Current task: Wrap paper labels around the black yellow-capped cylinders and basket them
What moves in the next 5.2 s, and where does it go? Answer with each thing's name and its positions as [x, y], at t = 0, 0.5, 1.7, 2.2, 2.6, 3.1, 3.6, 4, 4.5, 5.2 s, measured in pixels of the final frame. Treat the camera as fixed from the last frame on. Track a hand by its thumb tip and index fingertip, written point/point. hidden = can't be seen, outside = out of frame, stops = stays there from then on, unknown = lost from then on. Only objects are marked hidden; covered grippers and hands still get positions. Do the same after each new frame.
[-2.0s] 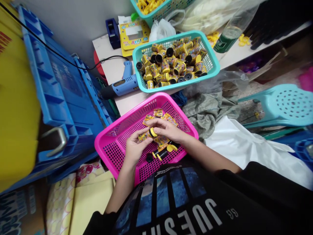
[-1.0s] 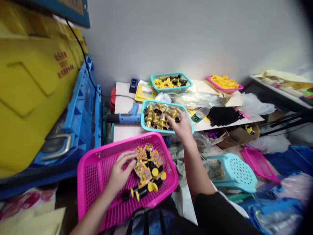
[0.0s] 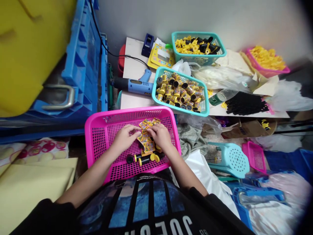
yellow printed label: [145, 129] [140, 125] [136, 126] [133, 129] [132, 129] [133, 131] hidden hidden hidden hidden
black cylinder with yellow cap: hidden hidden [146, 124] [139, 128] [135, 129] [136, 131] hidden hidden hidden hidden
yellow printed label: hidden hidden hidden hidden hidden hidden hidden hidden [148, 138] [144, 129]
left hand: [140, 132]/[141, 130] [141, 128]/[138, 118] [135, 126]/[140, 123] [141, 132]/[140, 123] [140, 132]/[138, 125] [143, 134]/[140, 128] [138, 127]/[138, 119] [138, 127]/[141, 125] [144, 132]/[145, 131] [142, 131]/[141, 118]
right hand: [147, 129]/[147, 132] [141, 124]/[142, 118] [148, 123]/[148, 120] [145, 123]/[140, 120] [142, 125]/[138, 126] [143, 125]/[138, 125] [185, 97]/[196, 86] [160, 132]/[162, 134] [158, 135]/[155, 132] [153, 124]/[148, 121]

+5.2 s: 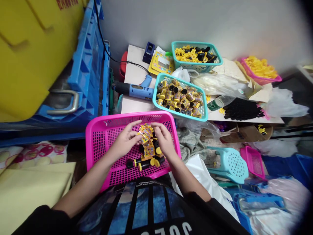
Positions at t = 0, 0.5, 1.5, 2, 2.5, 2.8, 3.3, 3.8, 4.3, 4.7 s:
yellow printed label: [145, 134] [142, 136] [134, 129] [139, 132] [137, 130] [139, 131] [136, 135] [136, 136] [196, 102] hidden
black cylinder with yellow cap: hidden hidden [157, 141] [154, 133] [148, 129] [147, 131] [140, 135] [139, 136] [197, 103] hidden
left hand: [143, 136]/[142, 122] [138, 134]/[138, 118] [135, 128]/[133, 123] [138, 131]/[139, 130] [136, 129]/[138, 130] [138, 130]/[139, 127] [144, 140]/[143, 130] [143, 139]/[144, 130] [145, 152]/[149, 147] [134, 166]/[137, 171]
right hand: [154, 128]/[149, 126] [149, 123]/[147, 119] [158, 142]/[156, 137] [157, 134]/[153, 126] [150, 132]/[152, 126] [147, 134]/[149, 129] [147, 131]/[138, 129] [145, 133]/[140, 130] [188, 106]/[198, 96] [152, 152]/[154, 148]

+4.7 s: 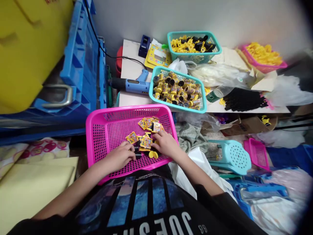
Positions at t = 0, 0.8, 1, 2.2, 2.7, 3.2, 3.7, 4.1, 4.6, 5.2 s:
yellow printed label: hidden [139, 128] [135, 126] [132, 128] [133, 125] [136, 124] [132, 131] [133, 130] hidden hidden
black cylinder with yellow cap: hidden hidden hidden hidden [146, 119] [143, 122] [136, 131] [136, 130] hidden hidden
left hand: [133, 158]/[136, 162] [138, 128]/[134, 120] [134, 128]/[130, 119] [134, 130]/[131, 117] [131, 125]/[132, 125] [135, 125]/[136, 122] [141, 136]/[140, 126] [140, 134]/[139, 126] [130, 121]/[131, 114] [130, 123]/[132, 120]
right hand: [150, 144]/[152, 140] [138, 131]/[145, 136] [134, 130]/[140, 136] [135, 126]/[140, 132] [151, 120]/[150, 114] [144, 126]/[145, 119] [143, 126]/[131, 124] [141, 126]/[134, 124] [179, 91]/[189, 81] [146, 124]/[146, 123]

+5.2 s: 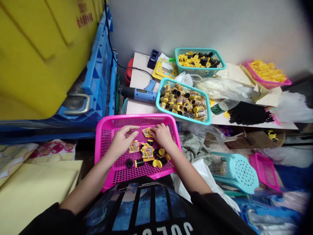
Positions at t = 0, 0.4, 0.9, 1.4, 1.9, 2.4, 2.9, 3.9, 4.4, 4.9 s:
yellow printed label: [147, 133] [143, 132] [144, 130] [134, 129] [137, 131] [140, 134] [143, 134] [141, 136] hidden hidden
black cylinder with yellow cap: [140, 163] [140, 163] [140, 163] [133, 162] [126, 161] [152, 131] [149, 133] [143, 137] hidden hidden
left hand: [138, 131]/[140, 128] [143, 133]/[139, 125] [143, 134]/[140, 125] [133, 127]/[134, 126] [135, 131]/[137, 129] [140, 134]/[141, 132] [143, 134]/[144, 130] [148, 138]/[144, 125] [140, 131]/[140, 127] [136, 130]/[138, 127]
right hand: [151, 132]/[152, 131] [144, 134]/[142, 130] [142, 129]/[145, 121] [130, 166]/[127, 166] [129, 166]/[123, 162] [155, 136]/[154, 126] [148, 138]/[149, 131] [145, 146]/[143, 130] [171, 118]/[171, 115] [149, 143]/[149, 144]

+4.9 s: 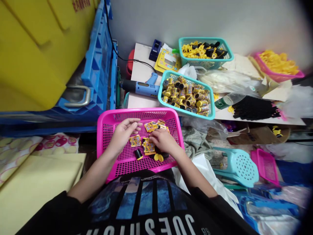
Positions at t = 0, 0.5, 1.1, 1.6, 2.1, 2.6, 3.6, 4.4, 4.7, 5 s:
yellow printed label: hidden hidden [150, 131] [134, 122] [136, 124] [141, 130] [139, 133] [140, 135] [140, 133] [141, 131]
black cylinder with yellow cap: hidden hidden hidden hidden hidden [156, 125] [144, 132] [144, 135] [146, 133] [147, 132]
left hand: [137, 124]/[139, 121] [137, 124]/[140, 122] [148, 136]/[147, 125] [135, 120]/[131, 119] [133, 121]/[134, 121] [138, 126]/[140, 130] [148, 137]/[148, 128] [149, 142]/[148, 132] [147, 136]/[148, 129] [147, 134]/[146, 127]
right hand: [150, 138]/[150, 138] [151, 142]/[153, 143] [154, 130]/[155, 131] [144, 128]/[145, 129] [154, 141]/[149, 141] [158, 131]/[156, 119] [151, 130]/[143, 129] [148, 135]/[145, 133] [158, 127]/[145, 130] [144, 143]/[145, 127]

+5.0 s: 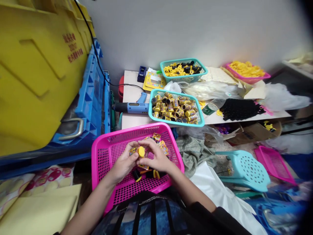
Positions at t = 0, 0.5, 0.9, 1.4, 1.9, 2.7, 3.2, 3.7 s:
yellow printed label: hidden hidden hidden hidden [139, 154] [119, 149] [115, 153] [108, 152]
black cylinder with yellow cap: hidden hidden hidden hidden hidden [130, 162] [127, 148] [117, 149]
left hand: [139, 154]/[139, 146] [136, 148]/[138, 143] [130, 144]/[132, 141] [128, 146]/[130, 144] [138, 153]/[137, 146] [114, 147]/[117, 148] [110, 150]/[114, 152] [117, 153]/[117, 144]
right hand: [138, 163]/[137, 146] [184, 111]/[189, 104] [158, 158]/[160, 158] [144, 161]/[146, 159] [143, 152]/[146, 155] [128, 167]/[128, 159] [126, 153]/[125, 144] [123, 142]/[119, 137]

